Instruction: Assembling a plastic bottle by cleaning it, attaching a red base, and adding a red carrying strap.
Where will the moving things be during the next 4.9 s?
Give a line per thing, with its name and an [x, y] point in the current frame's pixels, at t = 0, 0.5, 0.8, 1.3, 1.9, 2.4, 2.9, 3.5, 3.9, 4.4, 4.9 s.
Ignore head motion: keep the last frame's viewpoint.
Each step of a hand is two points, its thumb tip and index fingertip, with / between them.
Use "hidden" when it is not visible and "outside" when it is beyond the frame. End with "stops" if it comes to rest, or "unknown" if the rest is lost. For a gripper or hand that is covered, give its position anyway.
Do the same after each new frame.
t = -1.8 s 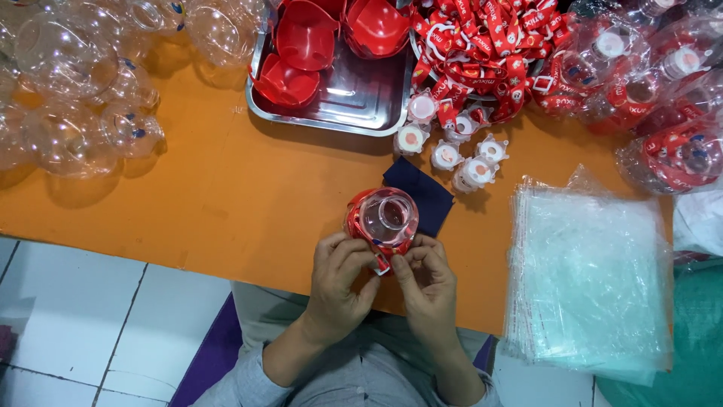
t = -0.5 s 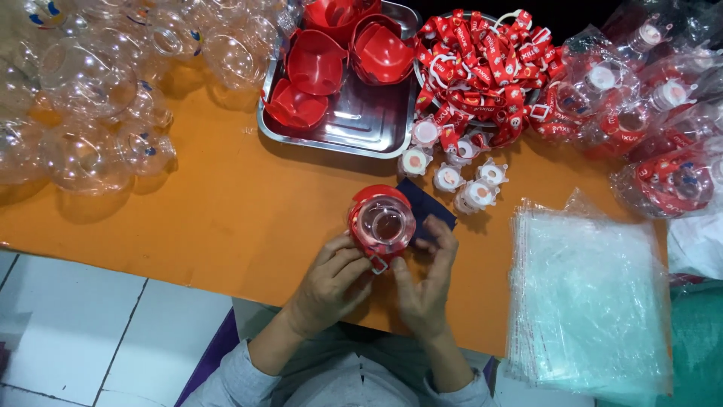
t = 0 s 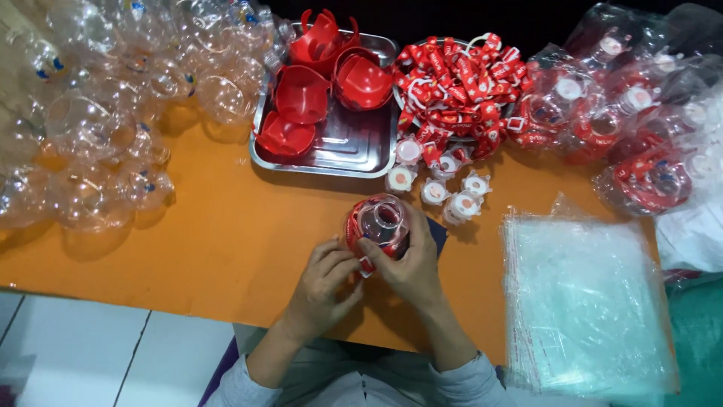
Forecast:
clear plastic bottle with red base and strap: [376, 228] [353, 225] [343, 223] [344, 217] [351, 217] [359, 220] [352, 222] [357, 226] [361, 226] [352, 207] [354, 203]
left hand: [364, 281]/[362, 263] [328, 264]/[324, 249] [332, 275]/[314, 254] [341, 226]/[331, 193] [339, 235]/[314, 176] [346, 241]/[345, 193] [320, 205]/[338, 214] [327, 204]/[334, 193] [373, 248]/[344, 190] [371, 234]/[347, 177] [371, 229]/[346, 173]
right hand: [362, 242]/[389, 201] [332, 236]/[369, 210] [319, 236]/[360, 208] [366, 209]/[347, 191] [380, 221]/[369, 185] [392, 222]/[365, 190] [417, 205]/[375, 189] [403, 212]/[368, 204] [397, 211]/[366, 202] [396, 196]/[401, 183] [504, 164]/[512, 158]

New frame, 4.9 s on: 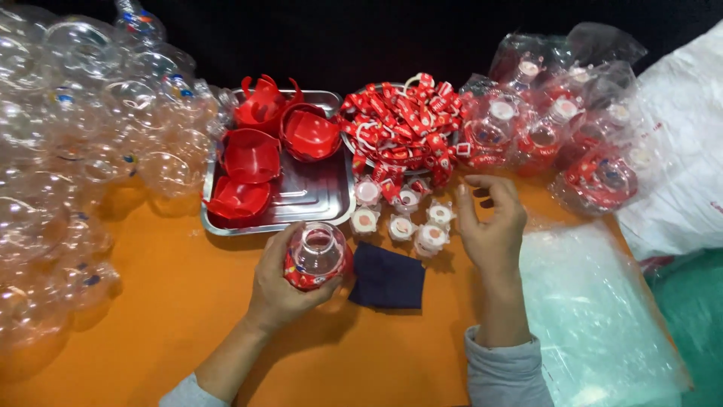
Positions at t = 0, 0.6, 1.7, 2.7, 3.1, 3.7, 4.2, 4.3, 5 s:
translucent white bottle cap: [432, 236] [431, 234] [333, 242] [336, 243] [337, 241] stops
left hand: [338, 280]/[301, 225] [339, 280]/[302, 225] [337, 295]/[309, 232] stops
right hand: [457, 189]/[462, 181] [422, 244]/[431, 207] [317, 268]/[303, 225] [330, 273]/[291, 231] [299, 289]/[307, 218] [310, 282]/[304, 225] [322, 276]/[299, 231] [317, 266]/[296, 239] [312, 263]/[323, 242]

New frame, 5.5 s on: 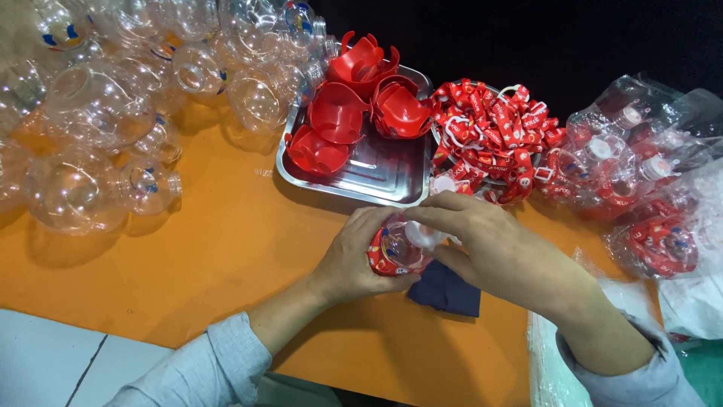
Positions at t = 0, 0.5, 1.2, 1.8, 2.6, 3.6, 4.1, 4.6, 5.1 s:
translucent white bottle cap: [423, 232] [428, 228] [424, 229] [423, 230] [517, 252] hidden hidden hidden hidden
right hand: [427, 249]/[399, 215] [408, 242]/[432, 222] [408, 242]/[429, 227] [420, 246]/[411, 213] [506, 264]/[513, 235] [456, 239]/[476, 234] [457, 244]/[472, 221] [463, 238]/[464, 231] [453, 237]/[457, 228]

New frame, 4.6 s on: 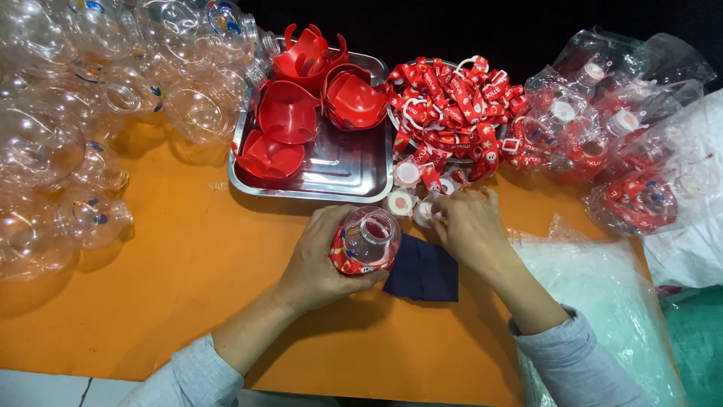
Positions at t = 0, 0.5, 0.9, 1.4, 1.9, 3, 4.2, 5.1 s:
translucent white bottle cap: hidden hidden [438, 201] [374, 227] stops
right hand: [434, 222]/[435, 214] [423, 223]/[426, 214] [445, 208]/[446, 205] [388, 249]/[372, 231] [379, 246]/[366, 212] [367, 239]/[383, 217] [373, 244]/[361, 203] [386, 245]/[353, 212]

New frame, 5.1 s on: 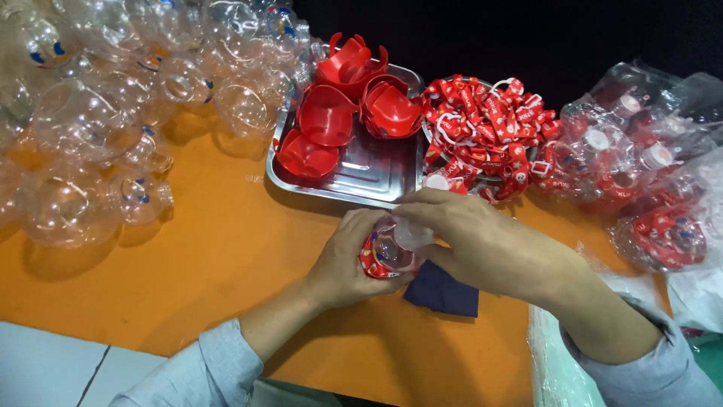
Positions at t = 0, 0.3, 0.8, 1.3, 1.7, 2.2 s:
right hand: [420, 250]/[390, 215] [397, 242]/[413, 224] [420, 253]/[397, 230] [408, 246]/[405, 218] [414, 248]/[404, 221] [411, 249]/[411, 224]

